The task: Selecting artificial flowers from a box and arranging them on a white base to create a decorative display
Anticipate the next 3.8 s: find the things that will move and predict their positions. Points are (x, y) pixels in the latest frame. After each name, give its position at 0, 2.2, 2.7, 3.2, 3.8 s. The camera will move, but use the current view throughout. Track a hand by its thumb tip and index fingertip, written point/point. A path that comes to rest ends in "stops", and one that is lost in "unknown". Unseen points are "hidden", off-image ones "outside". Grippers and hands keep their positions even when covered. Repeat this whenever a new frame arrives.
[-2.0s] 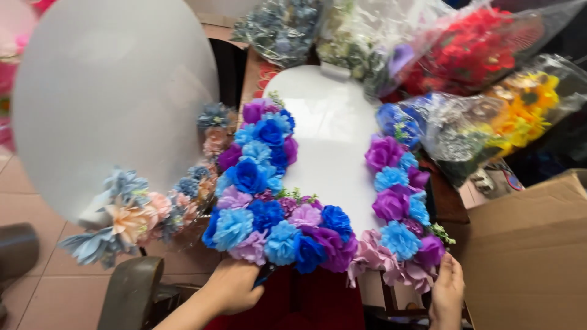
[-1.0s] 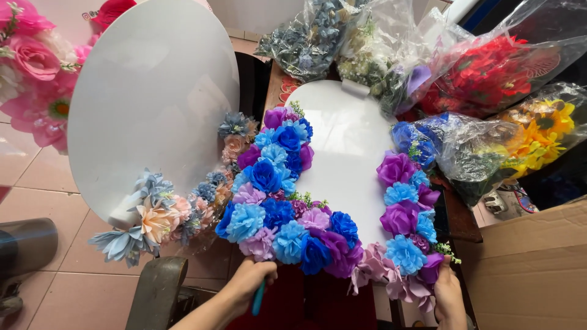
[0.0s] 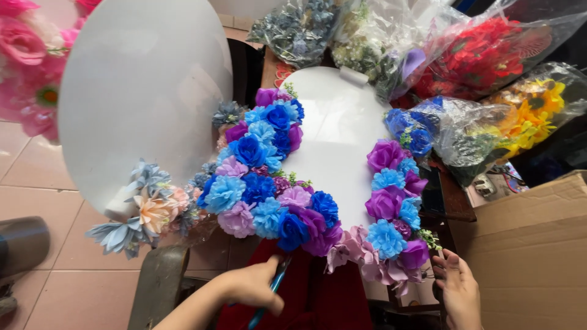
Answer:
white oval board decorated with flowers: (328, 176) (315, 166) (317, 171) stops
teal-handled wire cutters: (274, 284) hidden hidden hidden (329, 165)
right hand: (454, 253)/(442, 251) (402, 277)/(394, 266) (404, 286)/(416, 281) (472, 219)/(473, 210) (431, 191)/(435, 180)

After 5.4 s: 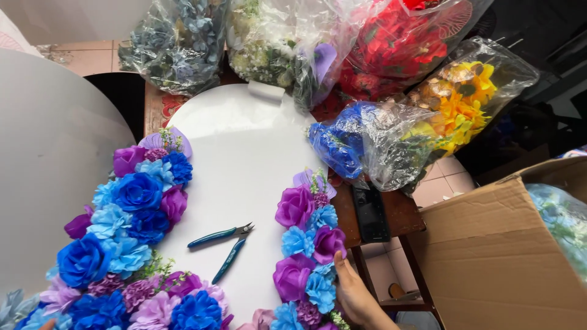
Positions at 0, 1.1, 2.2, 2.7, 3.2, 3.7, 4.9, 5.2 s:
white oval board decorated with flowers: (225, 229) (228, 241) stops
purple rose: (294, 206) (302, 202) (288, 198) (284, 192) (285, 193) (282, 192) (302, 206) (297, 200)
light blue flower: (323, 217) (325, 223) (316, 220) (310, 219) (313, 218) (321, 221) (327, 220) (328, 219)
left hand: (83, 315)/(77, 287) (305, 215)/(295, 201) (284, 206)/(288, 204) (282, 204)/(287, 200) (283, 205)/(287, 202) (280, 204)/(281, 205) (289, 202)/(291, 197) (324, 213)/(309, 203)
right hand: (342, 253)/(340, 248) (315, 224)/(317, 217) (331, 228)/(314, 207) (332, 228)/(314, 225) (337, 232)/(316, 223) (338, 233)/(318, 223) (329, 225)/(335, 207) (330, 222)/(332, 201)

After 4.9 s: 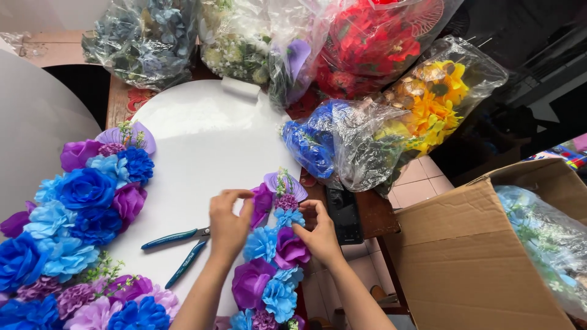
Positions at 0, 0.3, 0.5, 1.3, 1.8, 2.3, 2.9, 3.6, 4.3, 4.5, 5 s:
light blue flower: (289, 218) (290, 218) (294, 218) (290, 219) (291, 220) (292, 220) (292, 221) (287, 223) (306, 206) (301, 208) (294, 207)
small purple flower with green sprig: (286, 197) (286, 197) (286, 197) (278, 185) (287, 194) (288, 195) (282, 200) (277, 196) stops
left hand: (251, 199)/(253, 195) (289, 211)/(275, 201) (295, 211)/(279, 200) (278, 189)/(274, 188) (283, 196)/(280, 194) (280, 199)/(281, 194) (275, 203)/(276, 200) (242, 205)/(244, 206) (241, 208)/(246, 209) (246, 208)/(248, 208) (255, 213)/(258, 217)
right hand: (295, 224)/(302, 206) (297, 221)/(300, 200) (296, 226)/(299, 198) (290, 226)/(295, 201) (290, 225)/(294, 202) (290, 225)/(293, 204) (291, 225)/(292, 205) (290, 224)/(285, 218) (310, 208)/(313, 204) (303, 209)/(305, 205) (300, 212)/(299, 204)

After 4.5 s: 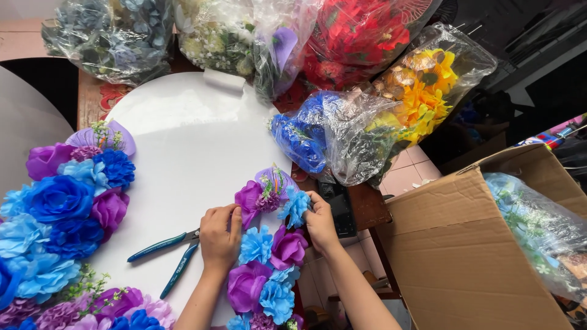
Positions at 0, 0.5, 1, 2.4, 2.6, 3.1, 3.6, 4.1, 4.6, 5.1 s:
royal blue rose: hidden hidden hidden (351, 203) (293, 229) (271, 217) stops
left hand: (237, 209)/(239, 208) (246, 214)/(249, 217) (218, 212)/(232, 213) (219, 212)/(233, 213) (219, 211)/(232, 214) (219, 210)/(234, 215) (216, 210)/(231, 214) (251, 239)/(245, 231) (263, 245)/(262, 249) (250, 240)/(253, 243)
right hand: (296, 206)/(297, 202) (293, 209)/(291, 201) (366, 144)/(360, 138) (360, 195)/(355, 182) (292, 227)/(289, 211) (277, 217)/(272, 210) (276, 216)/(281, 206) (298, 247)/(293, 227) (286, 247)/(279, 241) (284, 249)/(277, 243)

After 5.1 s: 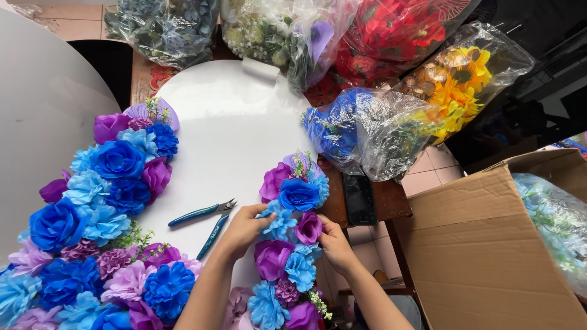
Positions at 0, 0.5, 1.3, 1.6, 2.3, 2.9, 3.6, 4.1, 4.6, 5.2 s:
light blue flower: (278, 220) (262, 208) (274, 209) (272, 210) (271, 211) (267, 206) (268, 206) (268, 207) (270, 209) (274, 207)
dark purple rose: (308, 227) (309, 226) (305, 228) (339, 221) (315, 226) (287, 224) (291, 221) stops
left hand: (276, 216)/(279, 219) (259, 201)/(264, 206) (275, 204)/(273, 205) (272, 204)/(269, 206) (272, 206)/(269, 208) (274, 206)/(269, 213) (273, 206)/(270, 213) (273, 206)/(270, 213) (267, 211)/(264, 204) (266, 214)/(269, 207)
right hand: (307, 228)/(300, 222) (307, 228)/(302, 221) (304, 230)/(297, 220) (331, 225)/(324, 218) (318, 228)/(310, 219) (293, 228)/(295, 216) (298, 220)/(314, 210) (301, 217)/(315, 207) (333, 207)/(335, 200) (317, 227)/(303, 222)

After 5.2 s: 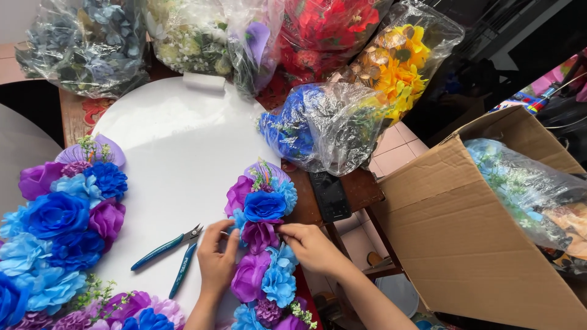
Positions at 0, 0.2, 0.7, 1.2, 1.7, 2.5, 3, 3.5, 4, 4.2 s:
royal blue ruffled flower: hidden hidden hidden hidden hidden (357, 135) (362, 176) (294, 230) (302, 240) (299, 236)
clear plastic bag of blue flowers: (317, 126) (317, 126) (317, 126) (317, 126) (313, 135) (309, 135) (316, 138) stops
left hand: (234, 232)/(236, 223) (218, 231)/(220, 223) (221, 232)/(224, 224) (222, 233)/(225, 226) (222, 233)/(226, 226) (222, 232)/(228, 227) (222, 233)/(227, 226) (270, 246)/(267, 234) (277, 254)/(277, 257) (274, 253)/(275, 255)
right hand: (287, 234)/(273, 232) (303, 223)/(285, 223) (293, 229)/(282, 218) (343, 174)/(338, 160) (297, 159)/(296, 141) (371, 136)/(364, 129) (373, 182)/(375, 182) (302, 250)/(309, 251) (318, 252)/(319, 255) (333, 256)/(324, 230)

